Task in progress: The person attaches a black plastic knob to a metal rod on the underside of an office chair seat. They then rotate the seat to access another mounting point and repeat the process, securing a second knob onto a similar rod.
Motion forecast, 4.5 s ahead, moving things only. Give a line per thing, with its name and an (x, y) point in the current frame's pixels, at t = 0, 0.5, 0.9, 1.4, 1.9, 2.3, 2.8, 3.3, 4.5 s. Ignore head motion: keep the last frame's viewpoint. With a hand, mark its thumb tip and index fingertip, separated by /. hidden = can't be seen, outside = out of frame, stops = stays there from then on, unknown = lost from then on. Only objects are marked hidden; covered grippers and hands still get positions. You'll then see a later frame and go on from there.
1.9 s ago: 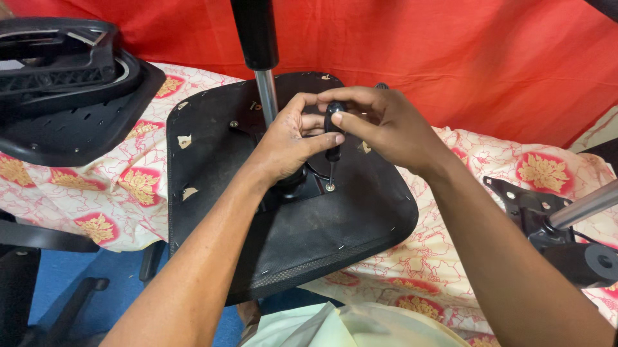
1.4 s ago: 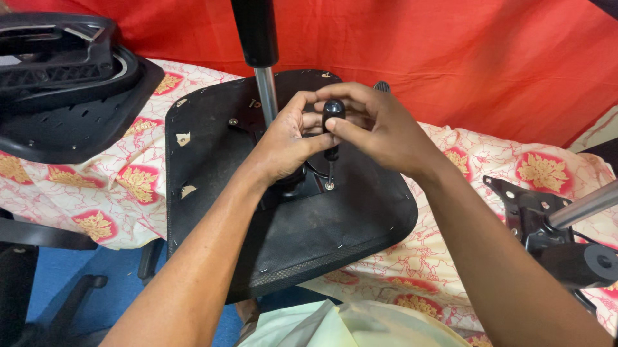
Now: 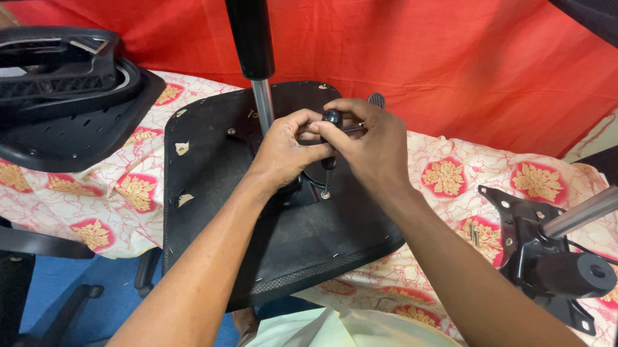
black-handled screwdriver: (330, 143) (331, 143) (332, 146) (342, 144) (346, 137) (341, 135) (342, 136) (347, 137) (334, 138)
left hand: (336, 148)/(336, 128) (336, 147)/(328, 125) (335, 147)/(341, 124) (342, 153)/(340, 127) (352, 163)/(353, 133) (344, 163)/(338, 143) (347, 163)/(346, 136) (338, 163)/(345, 119) (332, 160)/(327, 136)
right hand: (320, 123)/(328, 105) (330, 132)/(335, 109) (336, 129)/(333, 100) (321, 129)/(357, 117) (327, 128)/(341, 116) (326, 137)/(335, 104) (320, 136)/(337, 111) (322, 140)/(354, 125) (329, 145)/(346, 121)

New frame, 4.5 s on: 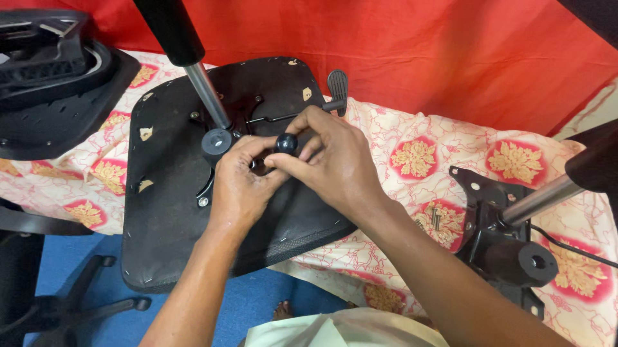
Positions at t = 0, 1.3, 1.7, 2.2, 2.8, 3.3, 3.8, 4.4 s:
black-handled screwdriver: (285, 149) (273, 148) (272, 148) (277, 147) (281, 148) (291, 154) (291, 148) (294, 143)
left hand: (287, 169)/(283, 143) (275, 166)/(258, 135) (279, 164)/(269, 140) (280, 164)/(277, 143) (280, 167)/(271, 139) (283, 178)/(294, 153) (298, 178)/(286, 145) (289, 167)/(283, 149)
right hand: (273, 161)/(293, 134) (259, 155)/(262, 135) (263, 160)/(262, 136) (259, 162)/(273, 117) (266, 161)/(261, 134) (259, 158)/(292, 147) (272, 152)/(288, 134) (275, 150)/(302, 130)

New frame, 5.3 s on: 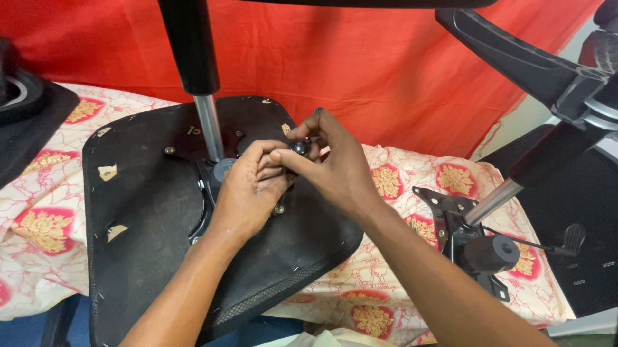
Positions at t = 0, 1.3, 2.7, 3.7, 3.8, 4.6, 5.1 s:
black-handled screwdriver: (297, 153) (289, 160) (295, 157) (290, 158) (296, 164) (308, 163) (295, 162)
left hand: (286, 178)/(287, 154) (294, 182)/(281, 149) (292, 181)/(286, 153) (291, 179)/(282, 149) (295, 185)/(287, 161) (298, 183)/(302, 159) (299, 178)/(295, 155)
right hand: (274, 155)/(295, 135) (287, 163)/(289, 144) (284, 159)/(299, 144) (284, 166)/(287, 141) (283, 165)/(301, 151) (296, 166)/(307, 147) (287, 171)/(296, 145)

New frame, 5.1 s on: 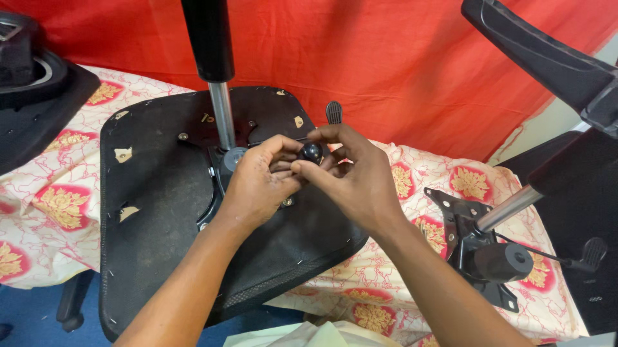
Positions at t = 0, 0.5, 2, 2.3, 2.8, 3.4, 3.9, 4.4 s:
left hand: (312, 175)/(309, 151) (304, 177)/(300, 152) (307, 182)/(298, 155) (302, 184)/(312, 154) (304, 176)/(306, 152) (306, 183)/(306, 157) (302, 190)/(308, 158) (313, 187)/(313, 155)
right hand: (300, 167)/(311, 141) (295, 163)/(304, 138) (302, 163)/(307, 141) (299, 169)/(321, 152) (299, 160)/(305, 139) (298, 162)/(326, 152) (298, 171)/(316, 151) (310, 168)/(309, 151)

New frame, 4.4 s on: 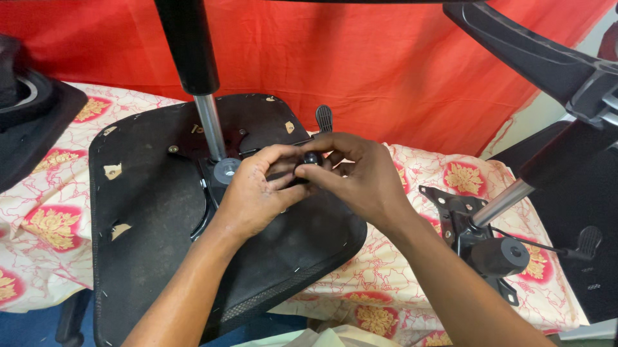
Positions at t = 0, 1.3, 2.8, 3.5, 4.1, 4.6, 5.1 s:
left hand: (308, 190)/(307, 159) (300, 189)/(295, 161) (308, 192)/(307, 162) (302, 187)/(302, 160) (300, 185)/(301, 158) (305, 188)/(299, 155) (299, 181)/(295, 158)
right hand: (302, 172)/(302, 155) (295, 172)/(309, 154) (301, 174)/(314, 155) (294, 179)/(310, 157) (291, 172)/(316, 161) (298, 172)/(296, 146) (298, 171)/(294, 145)

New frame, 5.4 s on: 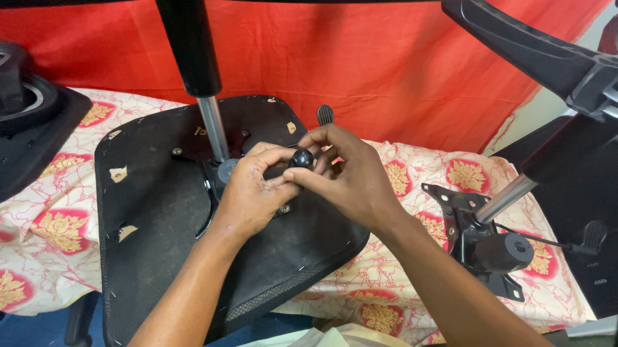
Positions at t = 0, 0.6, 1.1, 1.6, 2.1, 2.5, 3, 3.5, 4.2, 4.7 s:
black-handled screwdriver: (300, 163) (302, 164) (307, 163) (306, 162) (299, 162) (297, 162) (289, 158) (290, 158) (293, 164) (303, 162)
left hand: (301, 186)/(304, 158) (301, 183)/(300, 159) (300, 185)/(301, 158) (302, 183)/(301, 159) (303, 185)/(292, 158) (295, 178)/(299, 154) (296, 175)/(287, 153) (298, 177)/(289, 153) (305, 191)/(299, 156) (302, 181)/(300, 159)
right hand: (292, 177)/(302, 153) (292, 178)/(298, 144) (293, 172)/(312, 155) (297, 169)/(313, 153) (298, 173)/(298, 145) (299, 171)/(292, 133) (284, 167)/(288, 138) (289, 166)/(283, 141) (295, 171)/(292, 153) (305, 166)/(305, 146)

